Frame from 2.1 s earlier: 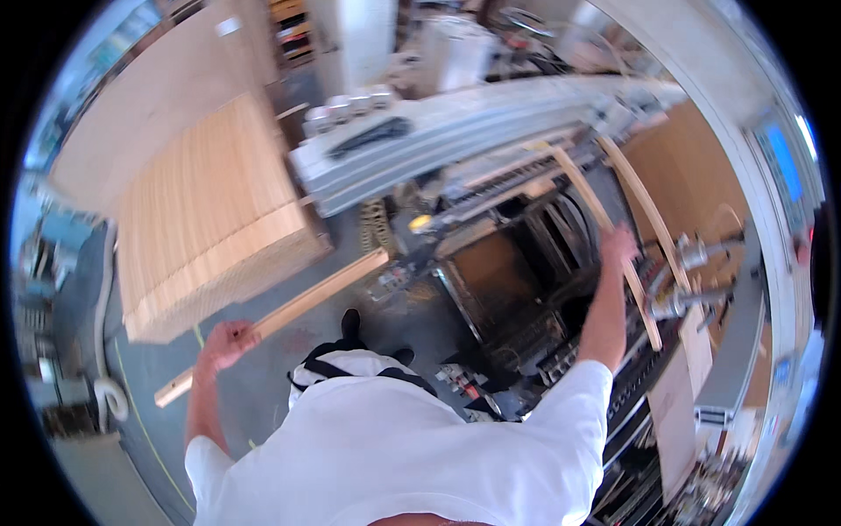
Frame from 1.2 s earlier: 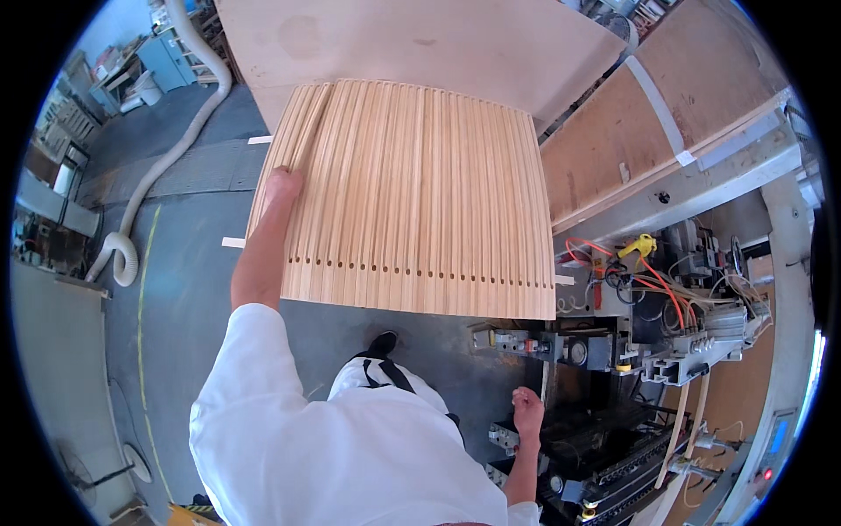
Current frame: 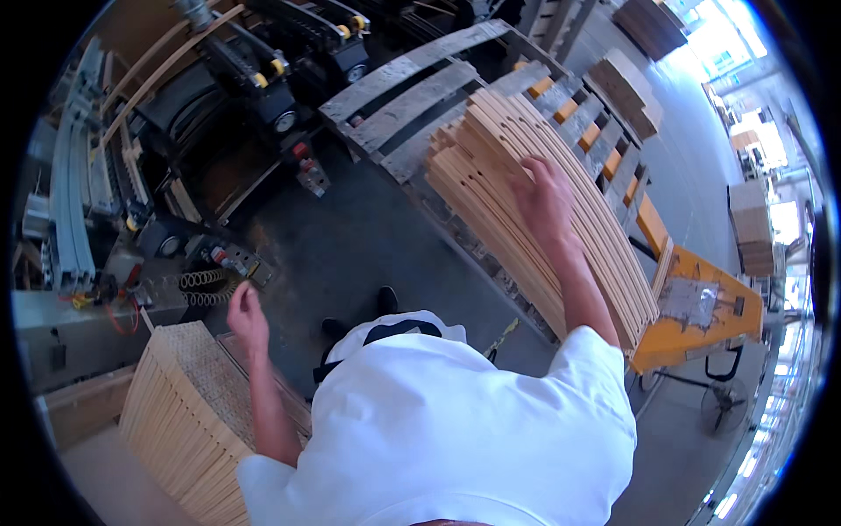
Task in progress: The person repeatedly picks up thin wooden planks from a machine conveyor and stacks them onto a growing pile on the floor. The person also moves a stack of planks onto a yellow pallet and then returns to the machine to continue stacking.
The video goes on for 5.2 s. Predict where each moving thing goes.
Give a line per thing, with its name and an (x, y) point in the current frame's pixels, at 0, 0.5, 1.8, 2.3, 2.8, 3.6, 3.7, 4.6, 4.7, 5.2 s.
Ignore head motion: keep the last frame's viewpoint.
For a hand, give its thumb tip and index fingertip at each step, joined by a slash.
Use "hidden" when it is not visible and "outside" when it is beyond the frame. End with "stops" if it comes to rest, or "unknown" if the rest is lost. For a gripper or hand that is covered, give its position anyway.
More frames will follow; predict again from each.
curved wooden slat: (160, 66) (160, 66) (186, 141) (174, 202) (195, 290) (262, 492) (281, 523) hidden hidden hidden
curved wooden slat: hidden (575, 232) (204, 57) (173, 67) (170, 70) (159, 71) stops
left hand: (249, 291)/(246, 284) (299, 172)/(298, 167) (226, 134)/(222, 128) (197, 221)/(188, 220) (212, 290)/(210, 297) (273, 495)/(278, 489) (288, 517)/(295, 514) outside outside (233, 295)/(229, 288)
right hand: (514, 181)/(522, 163) (572, 252)/(581, 251) (194, 61)/(191, 55) (167, 74)/(167, 69) (165, 76)/(164, 72) (135, 172)/(134, 171) (151, 216)/(150, 216) (262, 240)/(263, 234) (251, 247)/(248, 239) (458, 152)/(461, 131)

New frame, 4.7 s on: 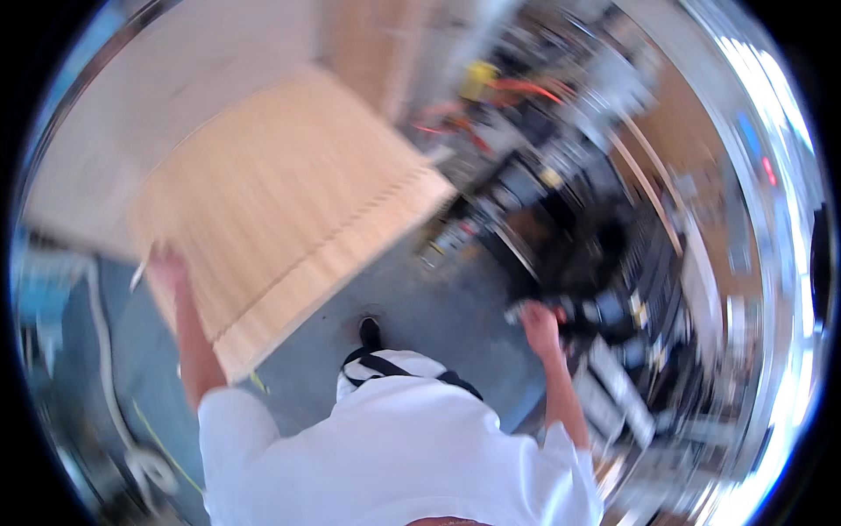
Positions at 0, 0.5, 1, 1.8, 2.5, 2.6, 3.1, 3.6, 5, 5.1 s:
curved wooden slat: (650, 192) (650, 192) (650, 192) (649, 184) (599, 248) (593, 248) (551, 253) (506, 271) hidden hidden
curved wooden slat: hidden hidden outside (633, 430) (648, 203) (643, 196) (644, 182) (645, 184) (655, 199) (655, 199)
left hand: (172, 249)/(165, 242) (490, 302)/(492, 294) (566, 327)/(569, 322) (634, 192)/(640, 183) (595, 281)/(597, 276) (586, 277)/(588, 273) (536, 269)/(533, 253) (497, 285)/(485, 273) (168, 269)/(166, 267) (172, 244)/(165, 239)
right hand: (522, 315)/(525, 308) (587, 465)/(601, 464) outside (649, 415)/(662, 406) (637, 197)/(638, 187) (630, 189)/(630, 179) (630, 176)/(634, 175) (632, 174)/(640, 171) (506, 312)/(509, 309) (509, 318)/(515, 310)

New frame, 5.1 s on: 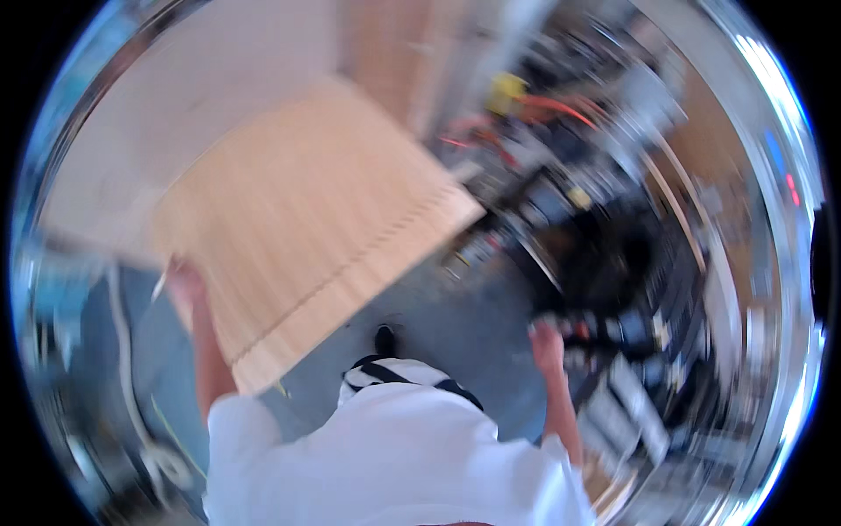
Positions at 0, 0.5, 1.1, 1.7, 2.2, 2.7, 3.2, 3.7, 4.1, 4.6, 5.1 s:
curved wooden slat: (677, 210) (677, 210) (677, 210) (669, 192) (642, 263) (631, 270) (578, 261) (496, 304) (258, 312) (176, 304) hidden
curved wooden slat: hidden hidden outside (659, 427) (682, 257) (667, 197) (666, 193) (665, 187) (675, 201) stops
left hand: (185, 261)/(177, 256) (514, 300)/(516, 293) (611, 312)/(613, 307) (655, 202)/(663, 188) (632, 292)/(634, 282) (606, 292)/(604, 277) (551, 283)/(542, 269) (465, 327)/(454, 331) (260, 325)/(258, 325) (178, 300)/(177, 309) (170, 266)/(163, 269)
right hand: (532, 332)/(537, 324) (605, 472)/(618, 472) outside (667, 425)/(681, 415) (684, 263)/(686, 251) (666, 196)/(664, 194) (664, 193)/(662, 189) (660, 180)/(666, 175) (603, 194)/(604, 188) (527, 287)/(528, 279) (532, 316)/(536, 310)

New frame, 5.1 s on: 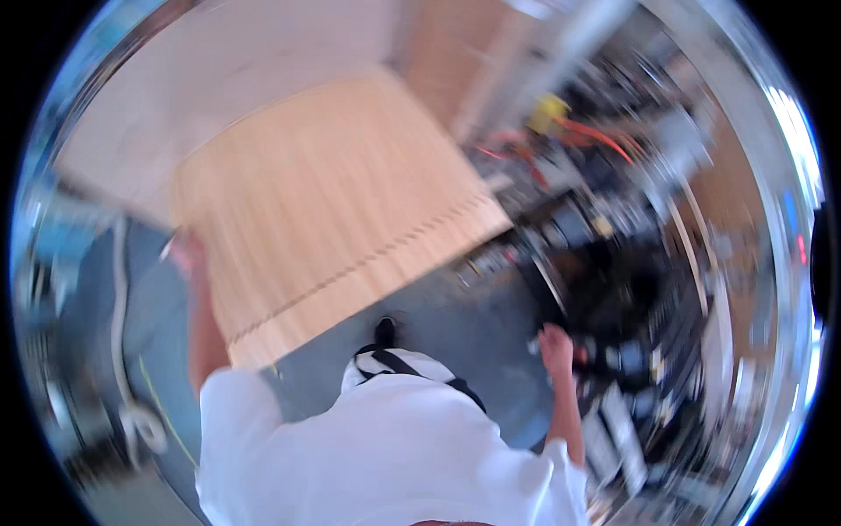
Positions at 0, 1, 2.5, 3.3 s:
curved wooden slat: (691, 252) (691, 252) (646, 305) (550, 309)
curved wooden slat: hidden outside (681, 254) (684, 239)
left hand: (194, 230)/(185, 231) (614, 327)/(616, 322) (622, 322)/(628, 312) (516, 323)/(508, 313)
right hand: (541, 335)/(545, 330) outside (675, 254)/(676, 247) (678, 237)/(681, 232)

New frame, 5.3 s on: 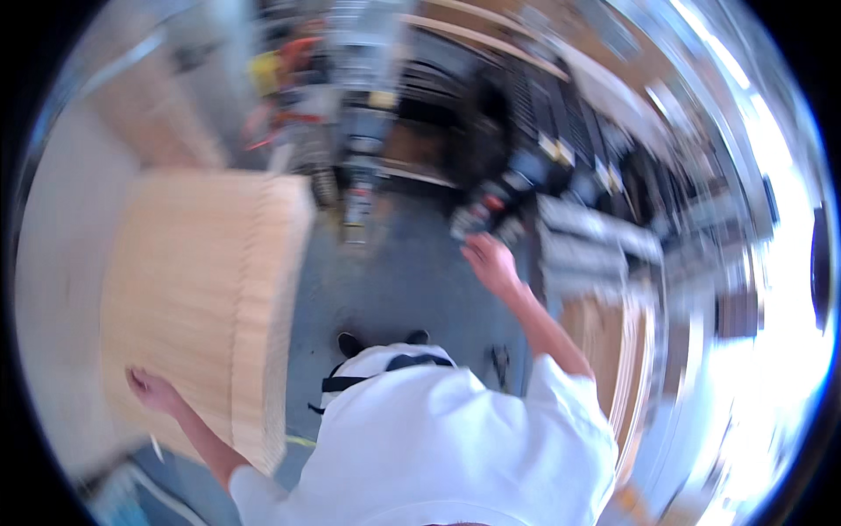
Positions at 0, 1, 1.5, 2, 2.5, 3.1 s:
curved wooden slat: (486, 39) (486, 39) (476, 34) (480, 87) (478, 92) (394, 178)
curved wooden slat: hidden (642, 378) (632, 227) (539, 85) (472, 46) (467, 42)
left hand: (135, 371)/(129, 368) (465, 115)/(465, 111) (468, 51)/(468, 35) (491, 125)/(491, 117) (459, 148)/(452, 136) (379, 233)/(362, 225)
right hand: (467, 252)/(469, 242) (639, 384)/(643, 383) (629, 231)/(635, 225) (537, 87)/(537, 82) (459, 43)/(462, 39) (456, 39)/(458, 35)

